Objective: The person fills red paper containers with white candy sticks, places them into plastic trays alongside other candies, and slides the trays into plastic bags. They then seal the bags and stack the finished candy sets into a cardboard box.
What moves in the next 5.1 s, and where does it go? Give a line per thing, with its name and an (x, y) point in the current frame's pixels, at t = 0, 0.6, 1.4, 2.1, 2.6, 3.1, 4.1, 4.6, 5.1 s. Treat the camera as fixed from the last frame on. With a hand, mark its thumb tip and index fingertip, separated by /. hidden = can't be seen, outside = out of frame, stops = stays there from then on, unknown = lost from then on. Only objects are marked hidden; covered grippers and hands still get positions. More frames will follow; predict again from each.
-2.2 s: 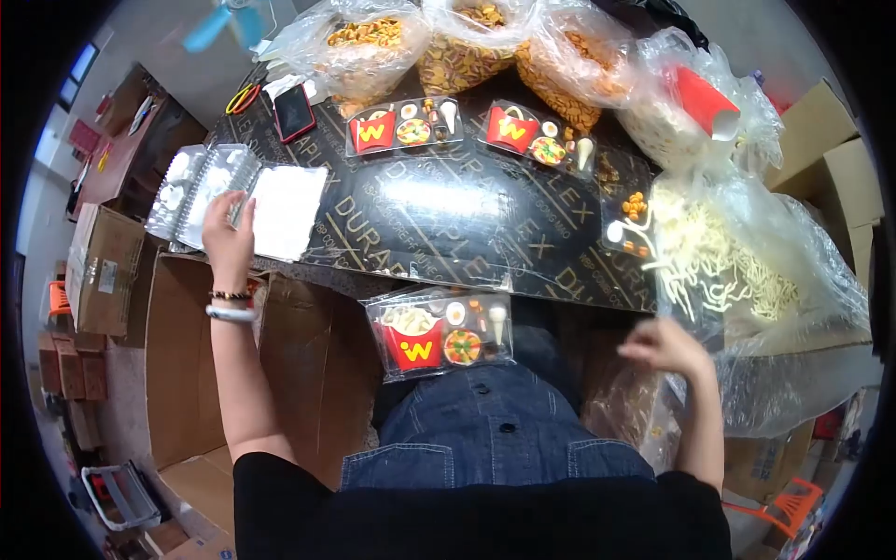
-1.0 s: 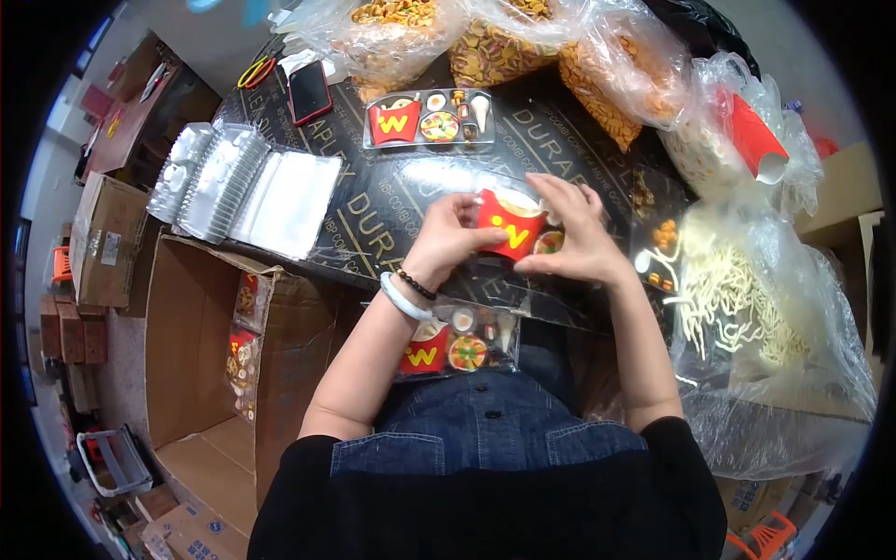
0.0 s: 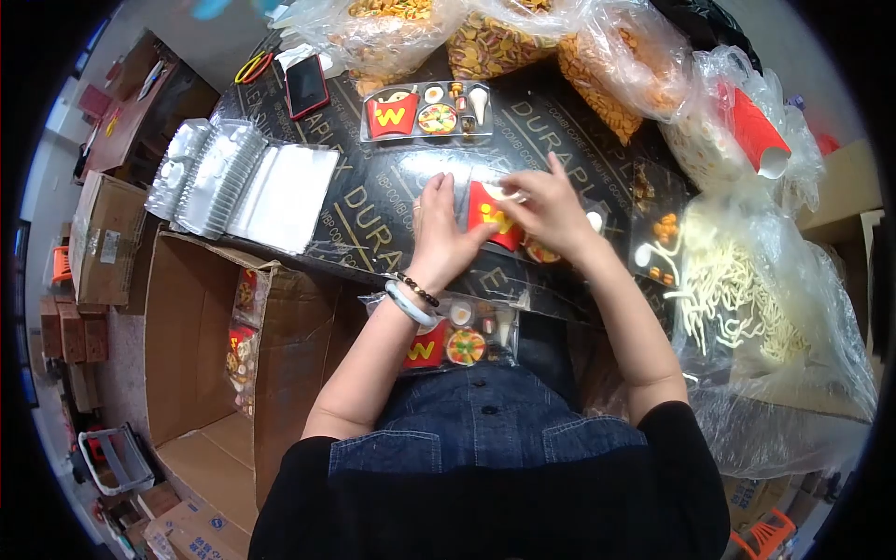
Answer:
candy tray with red fries carton: (533, 224) (529, 222) (527, 225) (529, 228) (520, 233) (519, 232) (531, 239) (516, 232) (502, 228)
clear plastic tray lid: hidden hidden hidden hidden (217, 168) (223, 164) (530, 228) (516, 228) (499, 225)
left hand: (486, 225)/(444, 176) (335, 203)/(313, 183) (495, 272)/(501, 236) (483, 260)/(495, 235) (221, 176)/(215, 179) (218, 188)/(215, 185) (530, 187)/(539, 168) (458, 200)/(452, 183) (402, 197)/(388, 171)
right hand: (508, 202)/(510, 181) (507, 229)/(520, 195) (496, 196)/(496, 196) (489, 199)/(484, 189) (486, 207)/(491, 193) (484, 209)/(489, 190) (541, 296)/(549, 200) (503, 281)/(509, 193) (475, 264)/(470, 194)

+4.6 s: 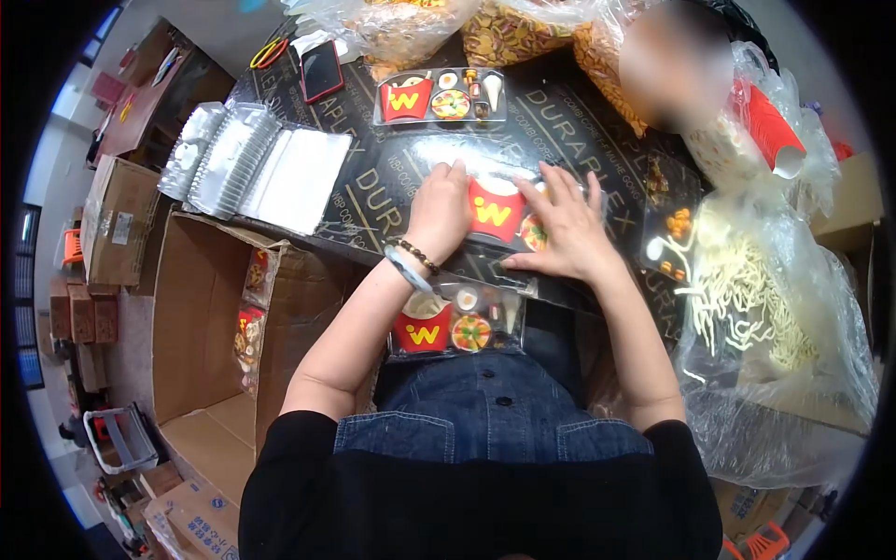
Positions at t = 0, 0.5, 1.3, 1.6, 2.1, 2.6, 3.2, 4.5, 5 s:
candy tray with red fries carton: (526, 218) (508, 215) (457, 205) (432, 200) (374, 207) (341, 184) (359, 196) (433, 197) (423, 200)
clear plastic tray lid: (526, 214) (509, 210) (459, 202) (435, 197) (378, 204) (345, 181) (363, 193) (435, 195) (424, 198)
clear plastic bag: hidden (290, 178) (290, 178) (293, 178) (294, 177) (281, 178) (344, 194) (432, 195) (428, 199)
left hand: (469, 185)/(464, 167) (413, 180)/(399, 154) (307, 199)/(311, 154) (287, 187)/(296, 166) (283, 187)/(283, 155) (307, 223)/(324, 164) (378, 235)/(398, 173) (401, 240)/(404, 147) (463, 266)/(449, 206)
right hand: (512, 267)/(520, 179) (484, 249)/(480, 179) (437, 248)/(429, 174) (421, 238)/(403, 168) (373, 245)/(344, 178) (326, 219)/(326, 152) (430, 197)/(430, 195) (509, 192)/(509, 198) (502, 199)/(512, 194)

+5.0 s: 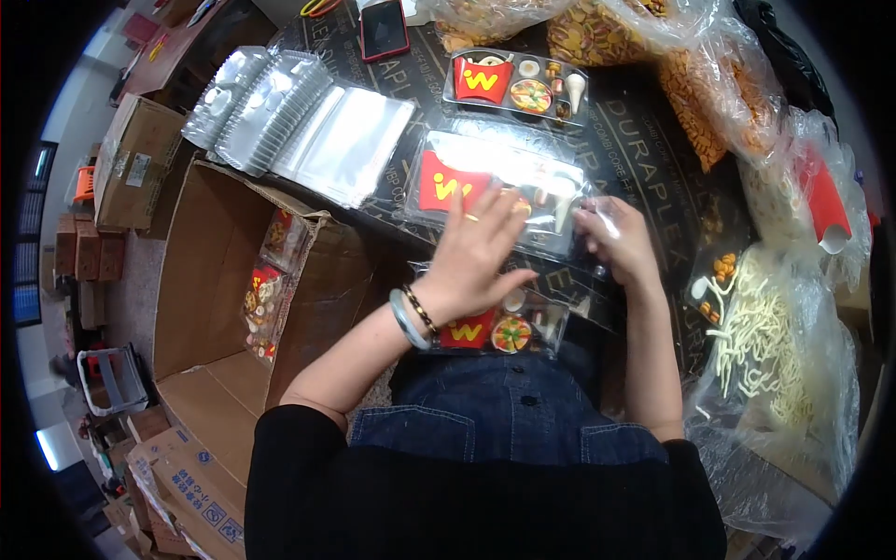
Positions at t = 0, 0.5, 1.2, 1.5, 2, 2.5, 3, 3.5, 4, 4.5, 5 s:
candy tray with red fries carton: (496, 197) (490, 194) (502, 198) (504, 199) (507, 201) (554, 219) (610, 220) (620, 220) stops
clear plastic tray lid: (496, 195) (490, 193) (503, 197) (506, 197) (509, 200) (517, 205) (487, 195) (524, 218) (493, 248) (521, 198) (521, 197)
clear plastic bag: (498, 196) (492, 194) (506, 199) (507, 199) (512, 202) (517, 206) (490, 197) (531, 222) (505, 234) (529, 201) (529, 200)
left hand: (526, 276)/(523, 210) (477, 243)/(506, 137) (497, 251)/(524, 149) (501, 251)/(526, 149) (516, 256)/(544, 156) (528, 253)/(555, 156) (484, 240)/(509, 142) (507, 262)/(553, 146) (512, 273)/(565, 188) (500, 249)/(517, 140) (501, 255)/(514, 149)
right hand: (577, 213)/(583, 207) (564, 220)/(573, 213) (571, 222)/(574, 208) (574, 219)/(576, 209) (584, 220)/(592, 211) (628, 225)/(634, 217) (677, 233)/(684, 225) (628, 194)/(551, 195) (571, 246)/(566, 194) (677, 226)/(679, 226) (665, 211)/(663, 215)

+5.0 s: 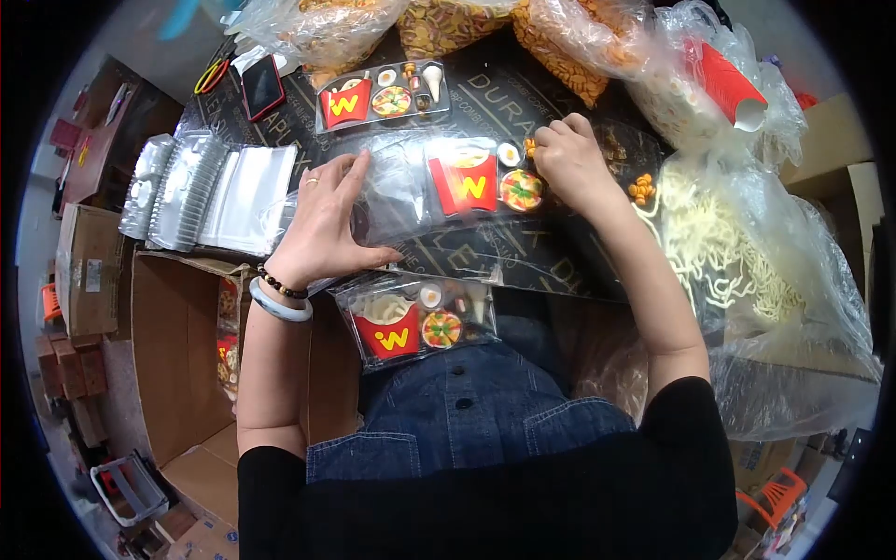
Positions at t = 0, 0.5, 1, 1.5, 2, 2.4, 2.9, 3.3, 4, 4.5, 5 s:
candy tray with red fries carton: (501, 179) (501, 179) (501, 179) (501, 179) (501, 179) (501, 179) (501, 179) (501, 179) (503, 186) (513, 189) (513, 195)
clear plastic tray lid: (385, 193) (364, 187) (386, 178) (380, 183) (391, 185) (430, 183) (489, 176) (510, 179) (503, 182) (512, 186) (512, 192)
clear plastic bag: (392, 193) (366, 186) (389, 175) (385, 181) (399, 183) (433, 182) (482, 173) (395, 185) (325, 196) stops
left hand: (386, 252)/(365, 154) (383, 235)/(359, 135) (412, 209)/(387, 114) (399, 234)/(368, 139) (413, 233)/(388, 137) (440, 242)/(435, 141) (503, 231)/(514, 131) (374, 245)/(357, 158) (436, 193)/(408, 157) (455, 213)/(437, 170) (449, 210)/(445, 179)
right hand: (546, 156)/(547, 161) (623, 278)/(619, 273) (597, 287)/(596, 276) (510, 213)/(514, 205) (592, 321)/(598, 319) (597, 255)/(605, 223) (559, 169)/(554, 151) (590, 166)/(589, 152) (527, 199)/(489, 106) (513, 238)/(487, 150) (508, 246)/(481, 163)

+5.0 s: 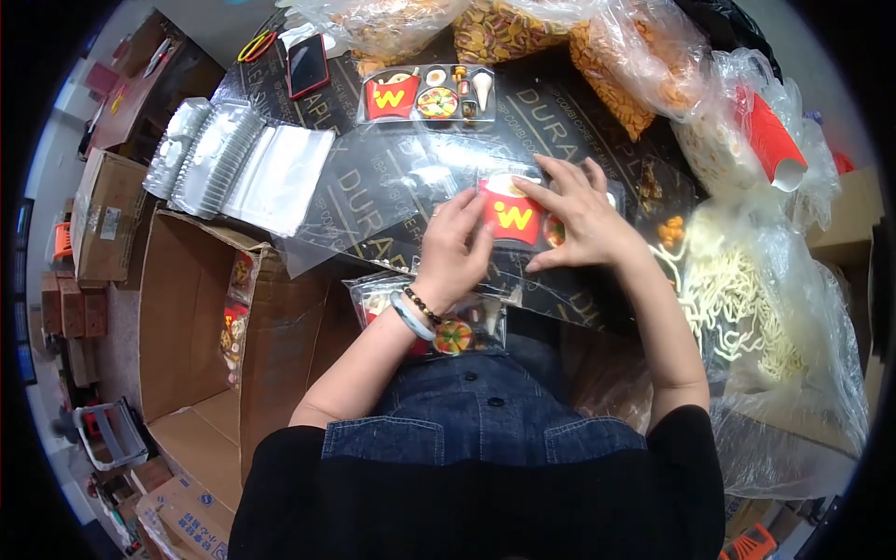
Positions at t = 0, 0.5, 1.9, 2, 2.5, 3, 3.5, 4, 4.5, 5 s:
candy tray with red fries carton: (546, 220) (537, 219) (554, 217) (552, 216) (505, 284) (522, 281) (507, 250) (496, 240) (468, 227) (475, 299)
clear plastic tray lid: (546, 217) (535, 216) (551, 209) (550, 209) (504, 275) (522, 273) (505, 244) (495, 235) (468, 222) (478, 285)
clear plastic bag: (358, 193) (358, 193) (371, 226) (342, 215) (386, 204) (406, 211) (441, 225) (487, 237) (472, 230) (469, 291)
left hand: (482, 224)/(482, 193) (465, 194)/(452, 159) (386, 287)/(423, 261) (375, 271)/(397, 244) (397, 251)/(410, 216) (395, 242)/(418, 202) (415, 281)/(456, 243) (457, 294)/(485, 223) (520, 324)/(568, 277) (388, 340)/(454, 204)
right hand: (533, 269)/(520, 182) (514, 258)/(504, 187) (521, 244)/(541, 177) (521, 243)/(541, 177) (491, 327)/(470, 257) (497, 328)/(492, 253) (470, 286)/(480, 216) (563, 272)/(577, 250) (537, 274)/(533, 264) (525, 293)/(540, 260)

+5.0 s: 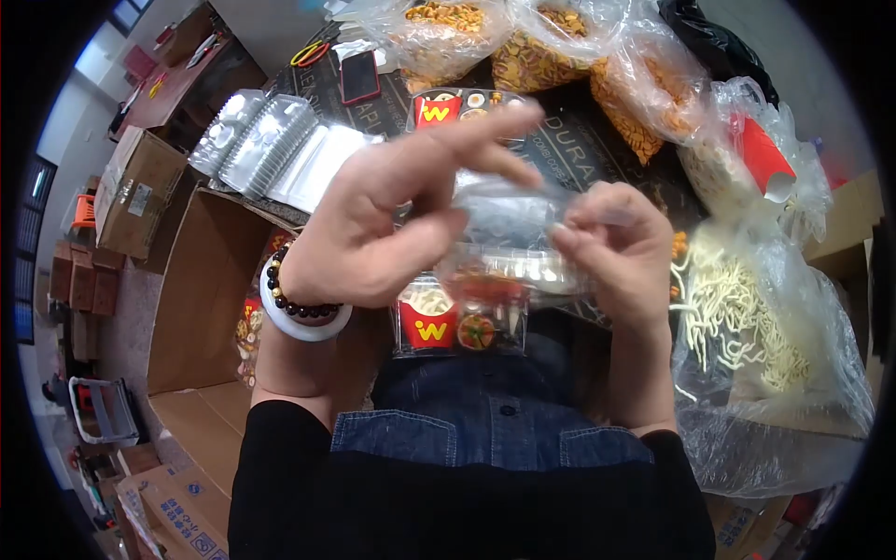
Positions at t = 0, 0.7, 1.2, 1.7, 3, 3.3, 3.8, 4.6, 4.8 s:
candy tray with red fries carton: (511, 266) (483, 293) (491, 291) (485, 292) (459, 306) stops
clear plastic tray lid: (511, 263) (484, 293) (491, 291) (486, 292) (458, 304) stops
clear plastic bag: (511, 249) (482, 281) (492, 279) (485, 292) (459, 306) stops
clear plastic tray lid: hidden (264, 141) (264, 141) (264, 141) (264, 141) (264, 141) (264, 139) (269, 134) (268, 118)
left hand: (464, 246)/(527, 143) (447, 198)/(471, 198) (446, 205)/(467, 198) (430, 264)/(452, 258) (315, 179)/(306, 170) (263, 155)/(259, 158) (254, 174)/(257, 171) (244, 159)/(248, 148) (248, 116)/(248, 92)
right hand: (559, 236)/(570, 213) (464, 205)/(452, 192) (654, 157)/(639, 155) (541, 252)/(537, 254) (496, 175)/(502, 176) unknown

